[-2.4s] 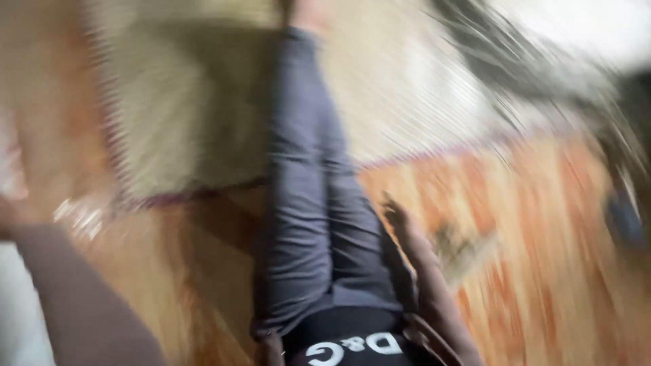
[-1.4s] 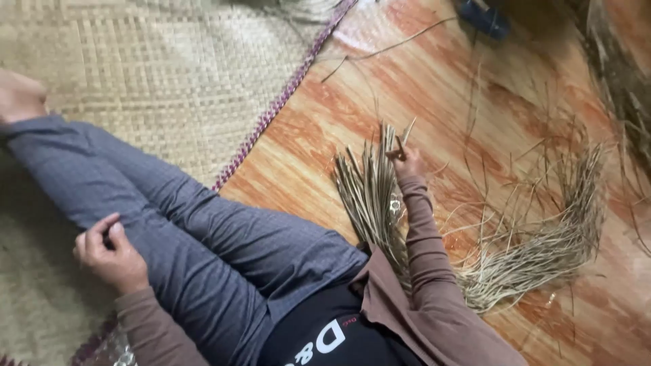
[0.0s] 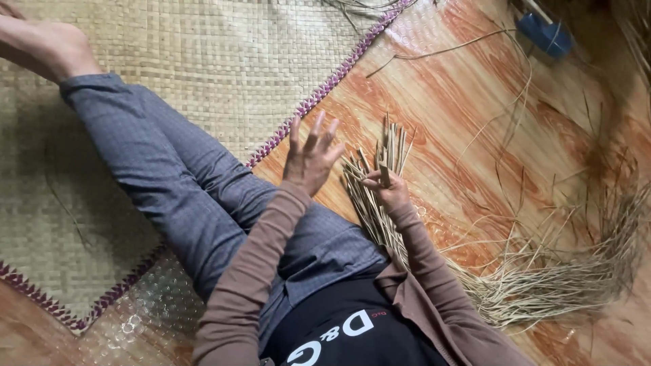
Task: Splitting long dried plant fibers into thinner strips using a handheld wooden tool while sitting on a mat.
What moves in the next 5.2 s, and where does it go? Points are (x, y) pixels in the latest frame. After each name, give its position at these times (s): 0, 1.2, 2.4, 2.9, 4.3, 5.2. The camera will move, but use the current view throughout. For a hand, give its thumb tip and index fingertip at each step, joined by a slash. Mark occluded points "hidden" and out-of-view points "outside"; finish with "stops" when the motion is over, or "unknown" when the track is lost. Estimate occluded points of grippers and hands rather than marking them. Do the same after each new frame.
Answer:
flat wooden splitting tool: (384, 176) (356, 163) (289, 186) stops
long dried fiber strand: hidden hidden (191, 170) (183, 168) (242, 179) (202, 162)
left hand: (325, 149)/(335, 144) outside (270, 191)/(263, 193) (258, 191)/(260, 199) (256, 198)/(258, 199) (257, 182)/(263, 188)
right hand: (360, 185)/(366, 178) (351, 168)/(347, 167) (270, 207)/(271, 201) (269, 206)/(273, 205) (268, 202)/(268, 208) (273, 199)/(272, 203)

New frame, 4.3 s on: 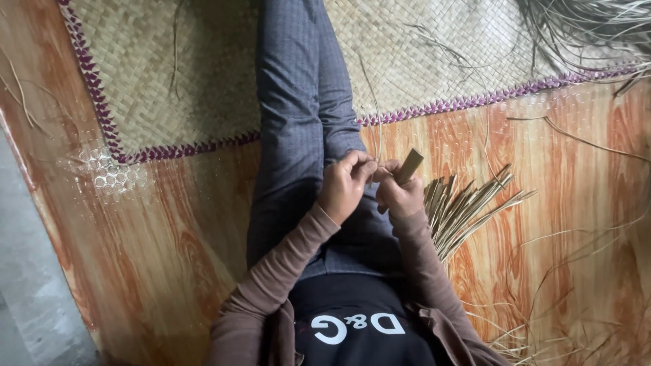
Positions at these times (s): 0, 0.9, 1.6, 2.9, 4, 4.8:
flat wooden splitting tool: (404, 175) (402, 173) (417, 164) (401, 149) (390, 159) (467, 122)
long dried fiber strand: (374, 137) (345, 96) (398, 99) (385, 103) (347, 122) (361, 152)
left hand: (376, 163)/(375, 164) (377, 147)/(375, 155) (383, 164)/(383, 169) (368, 169)/(364, 177) (374, 173)/(372, 183) (366, 184)/(362, 197)
right hand: (380, 173)/(376, 177) (382, 172)/(378, 175) (389, 161)/(389, 163) (402, 129)/(386, 134) (383, 134)/(389, 155) (477, 102)/(459, 107)

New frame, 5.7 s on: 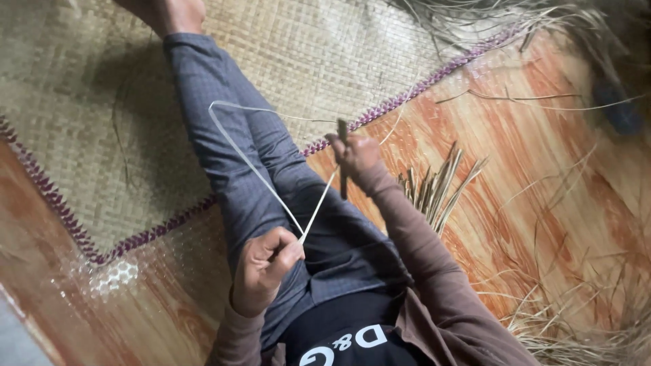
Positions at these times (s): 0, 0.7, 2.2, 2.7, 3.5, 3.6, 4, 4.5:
flat wooden splitting tool: (343, 159) (322, 197) (329, 174) (358, 148) (348, 178) (341, 182) (349, 162) (382, 122)
long dried fiber strand: (290, 219) (272, 165) (234, 244) (300, 224) (260, 179) (255, 198) (249, 209) (291, 227)
left hand: (295, 249)/(296, 262) (309, 219)/(306, 228) (319, 202)/(319, 213) (275, 255)/(283, 264) (327, 190)/(330, 188) (321, 196)/(324, 194) (321, 207)/(317, 218) (261, 265)/(265, 271)
right hand: (332, 136)/(334, 147) (309, 174)/(318, 196) (310, 158)/(324, 172) (345, 128)/(354, 140) (326, 161)/(340, 175) (324, 167)/(334, 176) (335, 143)/(340, 146) (375, 113)/(374, 115)

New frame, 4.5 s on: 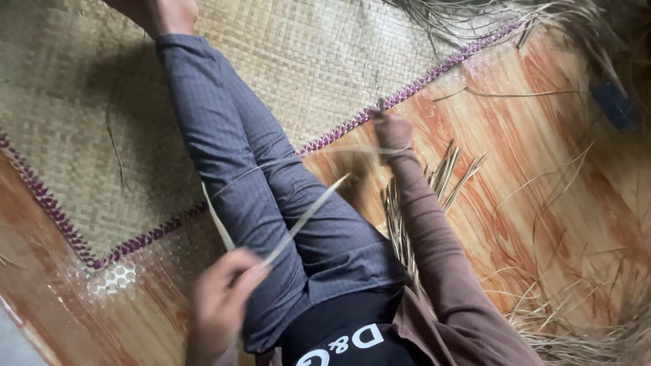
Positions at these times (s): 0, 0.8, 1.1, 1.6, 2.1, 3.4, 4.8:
flat wooden splitting tool: (382, 120) (351, 198) (352, 175) (353, 147) (424, 115) (373, 147) (361, 202)
long dried fiber strand: (290, 232) (253, 215) (254, 222) (262, 237) (238, 251) (308, 234) (234, 213)
left hand: (260, 271)/(263, 277) (327, 190)/(328, 191) (336, 195)/(334, 196) (333, 222)/(332, 226) (303, 227)/(303, 231) (292, 251)/(289, 258) (304, 172)/(302, 179)
right hand: (376, 111)/(374, 113) (335, 183)/(330, 181) (336, 168)/(336, 177) (343, 123)/(348, 132) (431, 85)/(419, 88) (365, 122)/(371, 141) (362, 168)/(362, 193)

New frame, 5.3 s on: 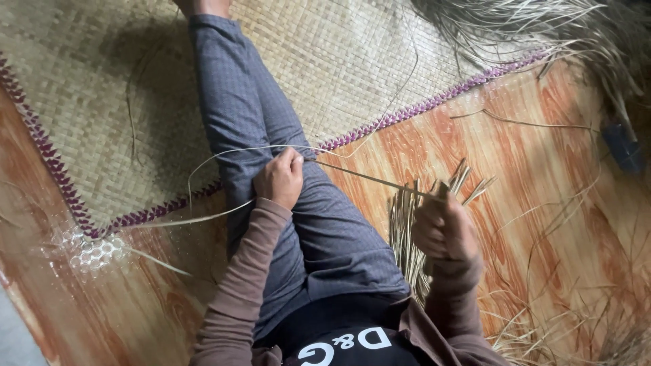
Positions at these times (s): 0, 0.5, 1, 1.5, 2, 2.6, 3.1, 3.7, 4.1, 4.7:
flat wooden splitting tool: (437, 208) (434, 217) (417, 176) (512, 146) (471, 148) (363, 182) (373, 195) (367, 194) (368, 191) (360, 195)
long dried fiber strand: (331, 166) (255, 197) (312, 178) (323, 162) (335, 166) (341, 175) (342, 153) (355, 148) (351, 151) (350, 162)
left hand: (300, 159)/(297, 164) (329, 173)/(330, 172) (281, 183)/(281, 185) (190, 174)/(183, 185) (306, 171)/(305, 166) (340, 174)/(334, 174) (345, 173)/(343, 173) (346, 174)/(348, 180) (340, 178)/(342, 181) (339, 191)/(342, 196)
right hand: (450, 189)/(444, 220) (423, 224)/(429, 213) (404, 170)/(408, 168) (506, 135)/(508, 140) (452, 137)/(470, 129) (332, 192)/(342, 181) (355, 188)/(354, 186) (349, 181)/(348, 186) (351, 176)/(352, 175) (347, 184)/(345, 184)

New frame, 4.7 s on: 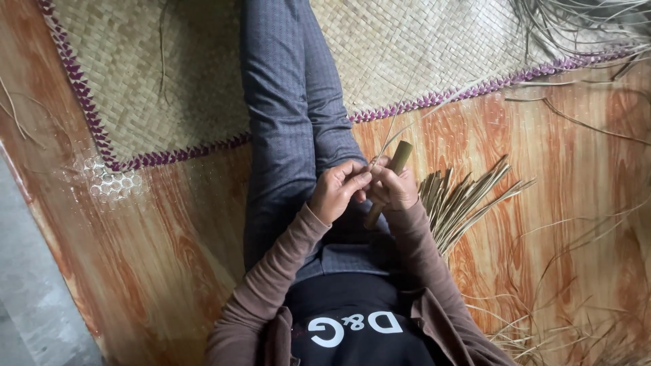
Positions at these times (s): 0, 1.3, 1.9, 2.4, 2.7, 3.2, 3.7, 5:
flat wooden splitting tool: (390, 182) (393, 178) (404, 172) (401, 166) (390, 166) (387, 177) (400, 224) (414, 168)
long dried fiber strand: (387, 145) (382, 139) (370, 136) (382, 137) (380, 129) (375, 153) (378, 170) (384, 182)
left hand: (370, 174)/(371, 180) (374, 173)/(377, 175) (378, 146)/(378, 150) (381, 155)/(380, 156) (381, 152)/(382, 151) (374, 123)/(375, 125) (372, 116)/(374, 121) (391, 140)/(390, 141)
right hand: (377, 168)/(375, 167) (384, 157)/(380, 158) (381, 169)/(383, 174) (376, 161)/(377, 165) (378, 163)/(379, 164) (376, 184)/(377, 178) (384, 232)/(392, 233) (394, 154)/(392, 154)

